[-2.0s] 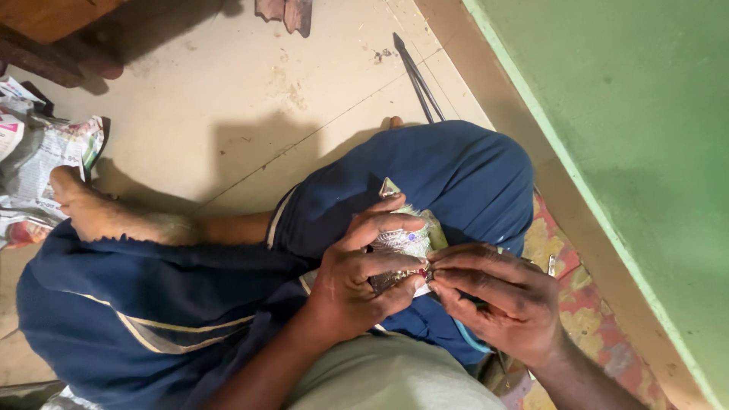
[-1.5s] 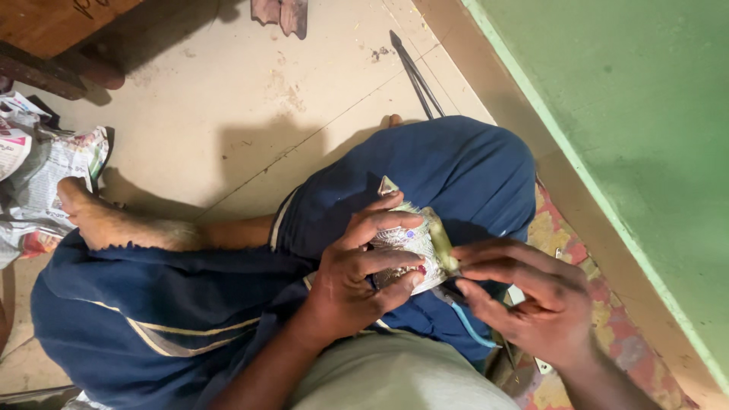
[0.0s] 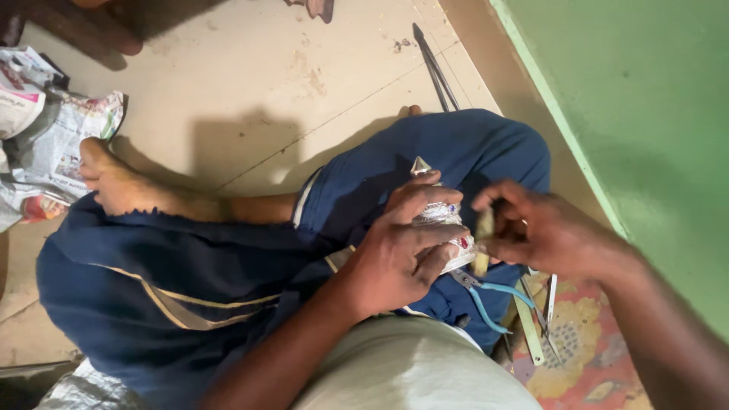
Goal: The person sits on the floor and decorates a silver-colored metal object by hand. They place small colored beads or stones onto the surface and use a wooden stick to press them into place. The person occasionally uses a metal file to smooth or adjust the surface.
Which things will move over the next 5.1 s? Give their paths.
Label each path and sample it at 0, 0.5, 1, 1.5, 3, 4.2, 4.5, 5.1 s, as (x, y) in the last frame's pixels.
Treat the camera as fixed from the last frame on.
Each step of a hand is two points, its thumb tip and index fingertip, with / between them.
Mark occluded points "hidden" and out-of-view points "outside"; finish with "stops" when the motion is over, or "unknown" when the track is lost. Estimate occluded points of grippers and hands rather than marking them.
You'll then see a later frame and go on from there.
silver ornamental crown: (439, 225) (441, 225) (444, 221) (448, 222) (424, 234) (420, 251) (416, 242) (427, 226)
short wooden stick: (483, 241) (590, 264) (511, 275) (514, 273) (512, 282) (478, 320) (481, 306) (491, 249)
left hand: (449, 253)/(464, 237) (453, 253)/(468, 240) (447, 254)/(463, 250) (446, 256)/(464, 251) (419, 267)/(432, 258) (422, 292)/(427, 280) (427, 284)/(430, 257) (462, 275)/(440, 203)
right hand: (480, 253)/(474, 205) (574, 277)/(652, 238) (510, 275)/(546, 269) (511, 274)/(538, 260) (505, 281)/(533, 249) (463, 306)/(472, 296) (462, 285)/(475, 274) (484, 217)/(492, 212)

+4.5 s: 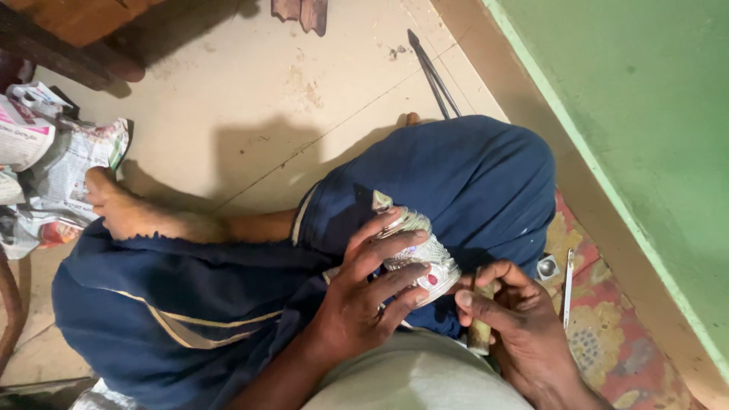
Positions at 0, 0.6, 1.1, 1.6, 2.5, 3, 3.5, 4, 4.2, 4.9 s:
silver ornamental crown: (415, 253) (425, 236) (425, 240) stops
short wooden stick: (482, 319) (492, 259) (525, 252) (525, 228) (505, 221) (556, 219) (515, 213) (562, 215) (539, 218) (552, 214)
left hand: (425, 297)/(424, 271) (461, 286)/(435, 214) (468, 286)/(442, 213) (465, 286)/(446, 215) (463, 285)/(447, 215) (462, 282)/(443, 217) (459, 283)/(442, 217) stops
right hand: (465, 295)/(478, 284) (485, 225)/(493, 219) (530, 246)/(542, 204) (501, 229)/(569, 178) (495, 230)/(519, 198) (552, 223)/(612, 175) (511, 219)/(562, 165) (551, 217)/(609, 170) (547, 224)/(596, 175) (535, 219)/(582, 178)

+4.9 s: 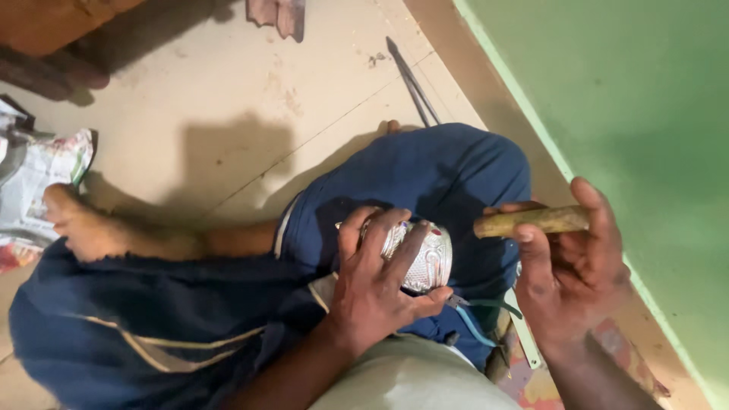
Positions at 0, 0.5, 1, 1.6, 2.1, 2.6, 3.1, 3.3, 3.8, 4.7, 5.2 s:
silver ornamental crown: (408, 253) (408, 254) (404, 257) (395, 252) (401, 251) (402, 241) (405, 243) (406, 245) (403, 235) (415, 254) (402, 226)
short wooden stick: (532, 222) (541, 226) (510, 249) (462, 300) (462, 306) (461, 304) (460, 307) (460, 309) (469, 296) (478, 304) (485, 288)
left hand: (443, 293)/(425, 226) (444, 292)/(425, 227) (441, 297)/(422, 234) (414, 307)/(419, 260) (410, 305)/(423, 263) (396, 297)/(424, 262) (398, 293)/(423, 266) (399, 294)/(422, 269) (402, 305)/(418, 238) (400, 307)/(408, 220) (426, 300)/(415, 229)
right hand: (517, 227)/(559, 187) (499, 233)/(541, 186) (512, 235)/(517, 211) (434, 283)/(438, 259) (435, 289)/(439, 273) (431, 291)/(433, 277) (429, 294)/(432, 282) (429, 297)/(432, 285) (443, 272)/(444, 257) (454, 279)/(455, 264) (450, 270)/(467, 254)

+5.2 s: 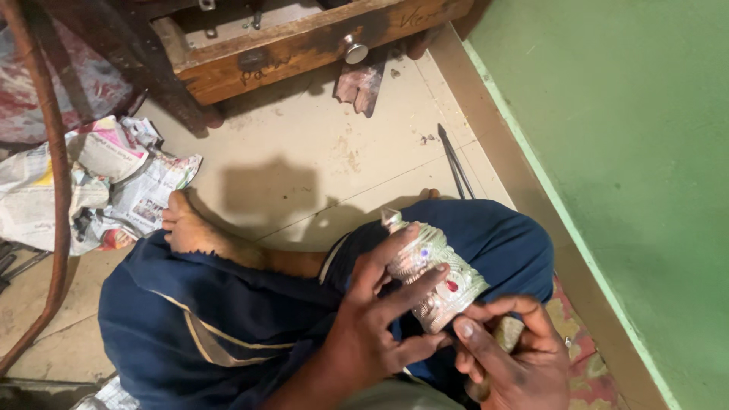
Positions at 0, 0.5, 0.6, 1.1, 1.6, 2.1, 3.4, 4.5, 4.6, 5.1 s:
silver ornamental crown: (433, 273) (426, 362) (415, 374) (411, 405) outside outside outside outside outside outside
short wooden stick: (501, 347) (506, 329) (493, 330) (487, 345) (503, 366) outside (473, 330) outside outside outside
left hand: (446, 341)/(445, 272) (364, 266)/(404, 245) (388, 298)/(424, 288) (395, 405)/(426, 348) outside/(431, 382) outside (397, 382)/(409, 356) outside outside outside
right hand: (470, 324)/(487, 312) (475, 321)/(471, 284) (456, 327)/(449, 291) (447, 361)/(442, 325) (453, 406)/(462, 375) outside (438, 355)/(446, 332) outside/(516, 372) outside/(508, 391) outside/(515, 405)

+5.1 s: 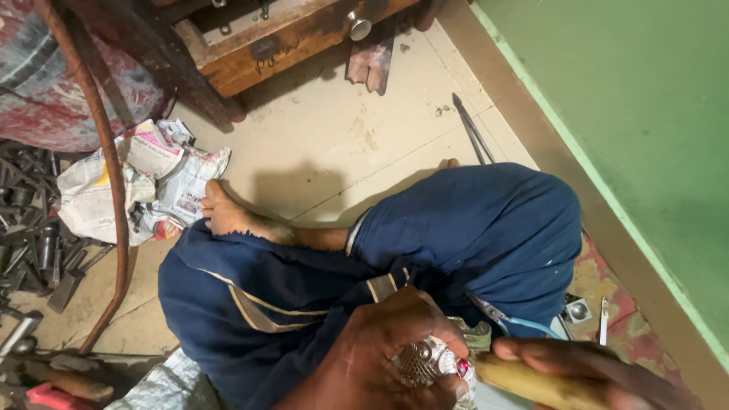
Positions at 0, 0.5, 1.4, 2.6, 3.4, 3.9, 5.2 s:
silver ornamental crown: (441, 364) (437, 357) (439, 364) (442, 363) (440, 365) (431, 359) (425, 350)
short wooden stick: (544, 385) (593, 385) (520, 372) (566, 381) (578, 381) (547, 294) (478, 326)
left hand: (456, 386)/(455, 356) (453, 377)/(439, 335) (451, 388)/(445, 343) (456, 374)/(462, 323) (448, 377)/(457, 329) (438, 359)/(446, 316) (416, 339)/(441, 300)
right hand: (597, 387)/(543, 357) outside/(575, 369) (487, 386)/(512, 355) (628, 358)/(542, 342) (627, 377)/(568, 342) (554, 304)/(574, 250) (477, 332)/(470, 287)

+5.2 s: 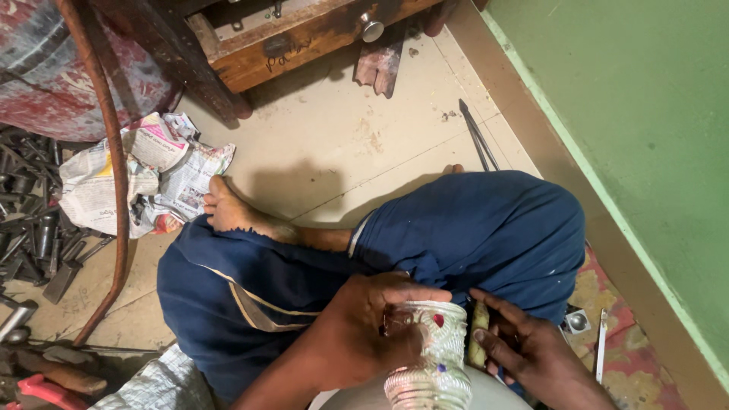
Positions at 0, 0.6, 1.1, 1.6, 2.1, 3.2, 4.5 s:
silver ornamental crown: (426, 355) (427, 367) (381, 304) (393, 304) (423, 311) stops
short wooden stick: (478, 333) (455, 294) (461, 307) (461, 307) (461, 307) (461, 307) hidden
thin metal file: hidden hidden (549, 389) (542, 364) (537, 340) (454, 294) (438, 297)
left hand: (417, 343)/(444, 305) (414, 372)/(448, 329) (358, 286)/(366, 257) (378, 289)/(386, 262) (417, 292)/(425, 279) (430, 285)/(426, 280) (421, 288)/(421, 290)
right hand: (476, 339)/(470, 293) (464, 339)/(440, 274) (614, 304)/(609, 291) (527, 363)/(529, 354) (561, 365)/(561, 334) (490, 332)/(470, 304) (485, 343)/(458, 300)

